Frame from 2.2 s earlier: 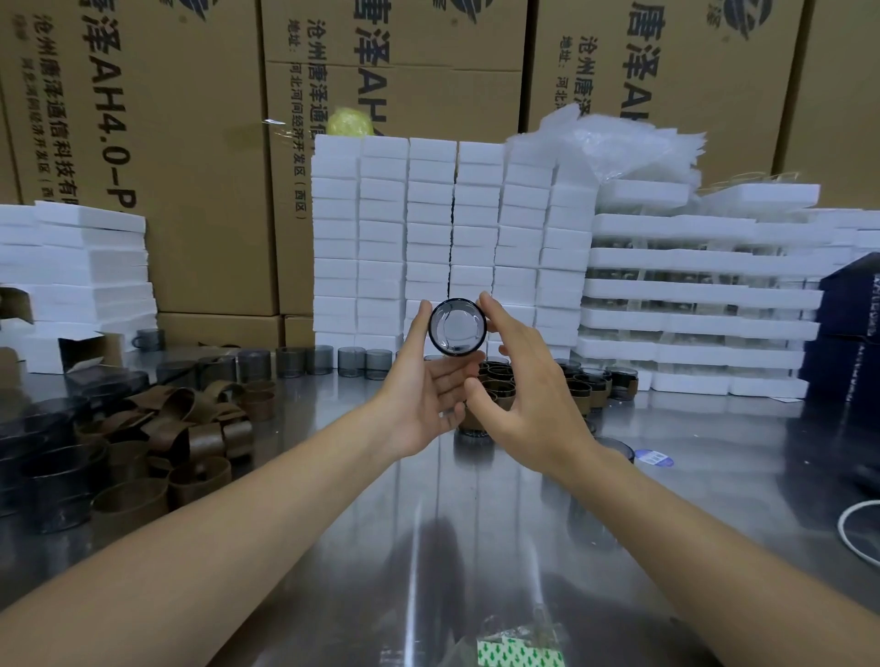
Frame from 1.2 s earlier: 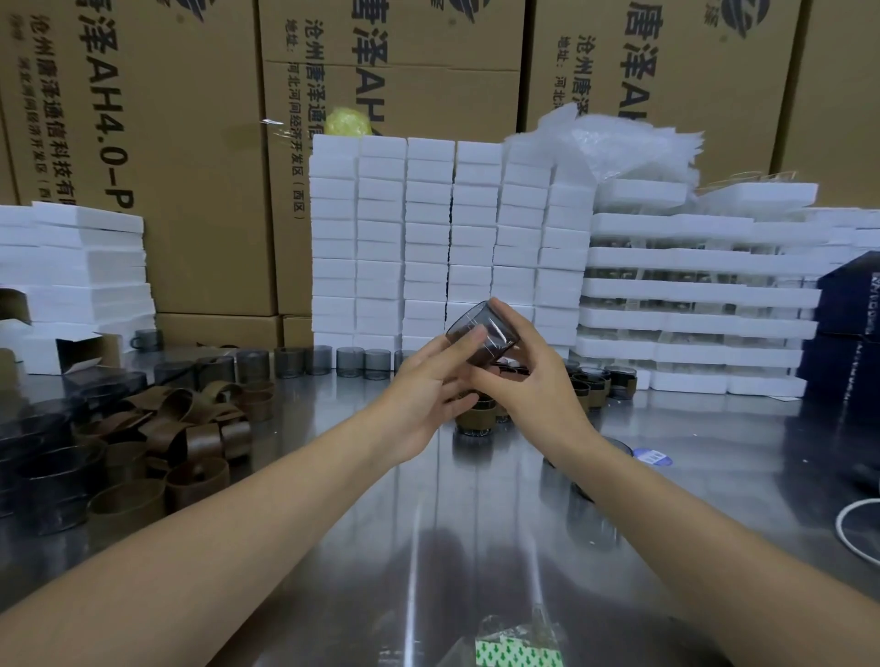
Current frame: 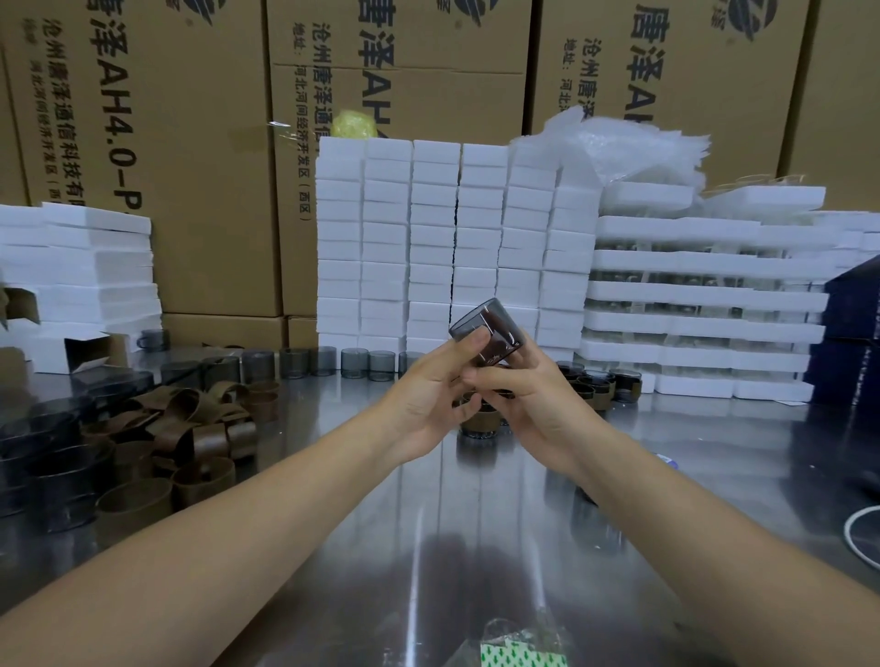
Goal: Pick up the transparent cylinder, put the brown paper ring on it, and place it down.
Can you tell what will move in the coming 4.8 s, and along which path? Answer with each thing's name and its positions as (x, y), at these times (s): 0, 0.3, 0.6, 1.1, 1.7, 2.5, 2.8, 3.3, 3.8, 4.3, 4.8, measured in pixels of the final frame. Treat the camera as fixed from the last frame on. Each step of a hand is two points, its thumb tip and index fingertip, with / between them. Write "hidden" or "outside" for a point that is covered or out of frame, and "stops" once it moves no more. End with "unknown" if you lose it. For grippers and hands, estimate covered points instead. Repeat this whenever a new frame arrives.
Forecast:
smoky transparent cylinder: (487, 333) (488, 333) (480, 337) (502, 356) (470, 329) (490, 341) (473, 411) (471, 448) (470, 448) (471, 451) (483, 424)
brown paper ring: hidden hidden hidden hidden hidden hidden hidden hidden (359, 410) (400, 427) (438, 452)
left hand: (491, 325)/(504, 335) (494, 331)/(500, 336) (490, 331)/(499, 349) (498, 349)/(520, 376) (479, 336)/(489, 353) (499, 356)/(489, 332) (435, 431)/(445, 352) (324, 413)/(308, 387) (364, 424)/(370, 410) (404, 440)/(421, 420) (464, 466)/(453, 426)
right hand: (461, 380)/(467, 323) (465, 378)/(470, 320) (460, 372)/(467, 340) (510, 307)/(492, 302) (473, 334)/(472, 293) (497, 328)/(480, 331) (458, 408)/(467, 392) (452, 456)/(456, 419) (452, 458)/(454, 412) (447, 458)/(465, 415) (460, 431)/(483, 394)

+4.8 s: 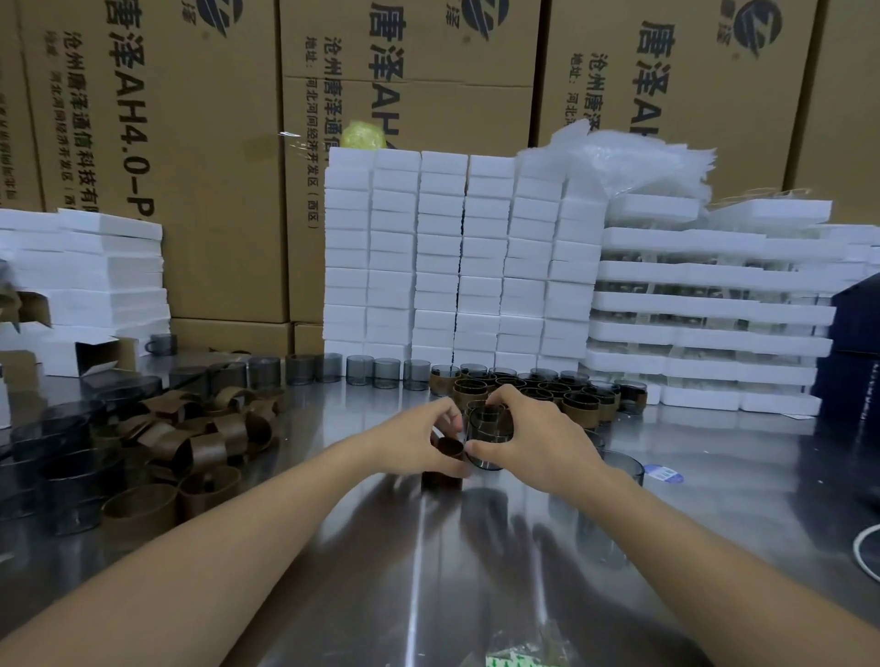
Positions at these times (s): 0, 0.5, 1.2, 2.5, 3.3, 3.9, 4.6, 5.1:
smoky transparent cylinder: (488, 433) (489, 419) (491, 407) (490, 396) (469, 410) (470, 350) (477, 353) (478, 354)
brown paper ring: (443, 461) (458, 456) (480, 429) (482, 400) (462, 410) (472, 352) (477, 367) (478, 367)
left hand: (469, 476)/(458, 435) (469, 483)/(471, 449) (480, 414)/(472, 395) (495, 359)/(504, 390) (480, 374)/(491, 395) (454, 330)/(477, 344) (453, 329)/(498, 354) (459, 333)/(497, 352)
right hand: (465, 440)/(488, 403) (469, 431)/(482, 384) (462, 446)/(481, 380) (457, 409)/(486, 368) (441, 430)/(457, 363) (472, 378)/(500, 324) (484, 381)/(498, 326) (490, 382)/(499, 333)

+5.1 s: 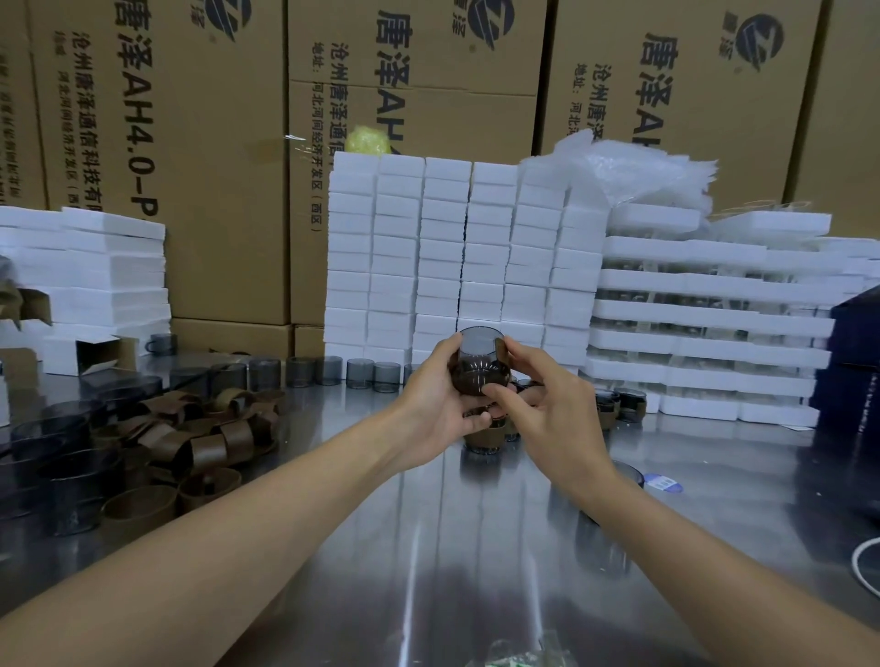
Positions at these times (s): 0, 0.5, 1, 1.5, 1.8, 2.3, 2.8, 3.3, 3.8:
smoky transparent cylinder: (480, 360) (480, 391) (470, 456) (495, 457) (511, 445) (523, 435) (534, 425) stops
brown paper ring: (480, 374) (480, 394) (470, 457) (492, 460) (508, 449) (521, 439) (534, 429) stops
smoky transparent cylinder: (584, 454) (584, 454) (584, 454) (584, 454) (584, 454) (584, 454) (584, 454) (584, 454) (569, 472)
left hand: (462, 339)/(499, 359) (492, 380)/(490, 373) (474, 463)/(481, 447) (450, 454)/(480, 396) (460, 452)/(474, 401) (474, 453)/(479, 397) (471, 440)/(486, 395) (480, 452)/(495, 415) (490, 449)/(500, 427)
right hand: (491, 389)/(502, 340) (470, 407)/(473, 377) (475, 474)/(475, 418) (490, 452)/(502, 453) (515, 438)/(524, 441) (479, 447)/(485, 433) (477, 463)/(487, 436) (479, 460)/(475, 448) (538, 461)/(550, 414)

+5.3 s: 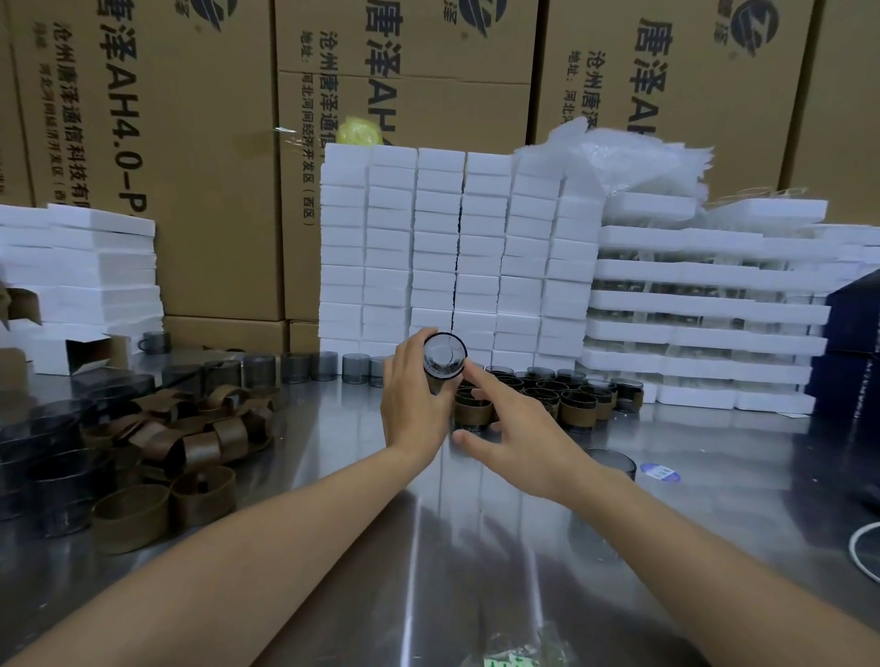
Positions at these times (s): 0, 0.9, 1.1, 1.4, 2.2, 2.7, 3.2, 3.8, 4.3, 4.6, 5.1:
smoky transparent cylinder: (444, 356) (449, 357) (449, 355) (461, 370) (476, 389) (466, 399) (471, 389) (460, 377) (462, 381) (455, 388) (486, 345)
left hand: (456, 372)/(435, 331) (465, 374)/(442, 333) (473, 372)/(443, 336) (456, 346)/(481, 390) (457, 365)/(511, 395) (454, 384)/(501, 402) (443, 350)/(488, 381) (428, 350)/(479, 373) (426, 351)/(472, 378) (423, 357)/(476, 377) (471, 336)/(496, 356)
right hand: (454, 429)/(468, 352) (465, 412)/(471, 357) (466, 412)/(470, 355) (474, 402)/(493, 342) (465, 401)/(482, 351) (471, 381)/(460, 366) (459, 394)/(461, 370) (462, 375)/(451, 337) (468, 379)/(468, 346) (446, 409)/(441, 349) (513, 341)/(468, 349)

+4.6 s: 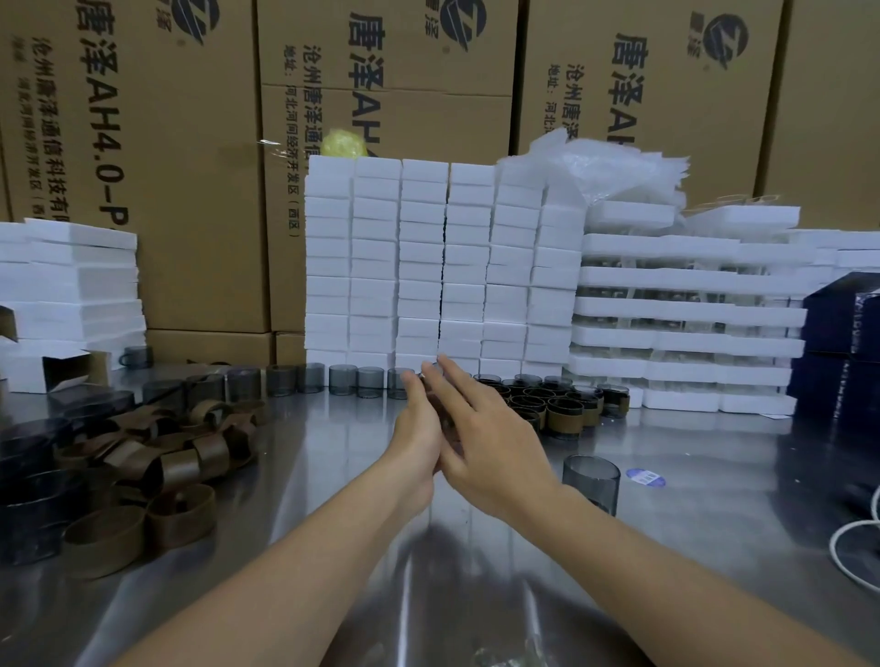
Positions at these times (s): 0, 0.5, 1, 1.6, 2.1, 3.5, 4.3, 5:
smoky transparent cylinder: (437, 399) (467, 356) (466, 354) (467, 369) (462, 415) (480, 392) (481, 396) (462, 422)
brown paper ring: hidden hidden hidden hidden hidden (444, 404) (457, 410) (454, 434)
left hand: (407, 368)/(461, 387) (453, 346)/(479, 365) (462, 350)/(477, 367) (454, 357)/(472, 372) (309, 423)/(295, 414) (450, 379)/(451, 397) (457, 356)/(470, 413) (457, 363)/(487, 402)
right hand: (430, 420)/(424, 359) (495, 350)/(451, 359) (472, 371)/(454, 326) (455, 361)/(451, 364) (445, 413)/(468, 403) (460, 418)/(466, 361) (433, 426)/(476, 382) (430, 444)/(450, 387)

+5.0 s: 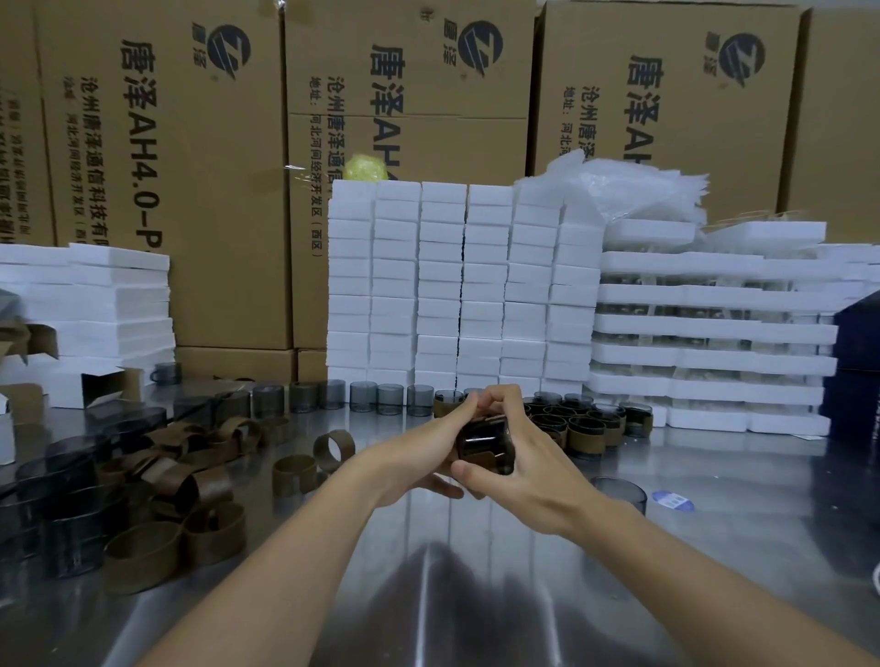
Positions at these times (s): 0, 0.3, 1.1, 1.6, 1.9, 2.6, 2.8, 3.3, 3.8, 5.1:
smoky transparent cylinder: (485, 443) (487, 444) (475, 459) (482, 435) (487, 424) (481, 410) (479, 412) (500, 381) (607, 460) hidden
brown paper ring: (477, 455) (481, 457) (481, 479) (485, 446) (487, 431) (484, 420) (483, 422) (502, 385) (607, 464) hidden
smoky transparent cylinder: (620, 496) (620, 496) (620, 496) (620, 496) (620, 496) (620, 496) (620, 496) (620, 496) (620, 496) (470, 370)
brown paper ring: (334, 450) (334, 450) (334, 450) (334, 450) (334, 450) (334, 450) (334, 450) (334, 450) (373, 456) (425, 499)
left hand: (479, 384)/(509, 423) (479, 408)/(505, 454) (499, 395)/(519, 428) (500, 370)/(521, 411) (500, 385)/(513, 413) (475, 372)/(506, 399) (476, 376)/(513, 410) (462, 364)/(488, 384) (373, 462)/(379, 453) (483, 391)/(456, 347)
right hand: (455, 465)/(473, 408) (464, 469)/(474, 413) (449, 488)/(442, 390) (455, 440)/(464, 359) (448, 436)/(472, 375) (457, 449)/(475, 368) (459, 447)/(471, 379) (491, 406)/(495, 350) (588, 483)/(601, 439) (499, 399)/(487, 346)

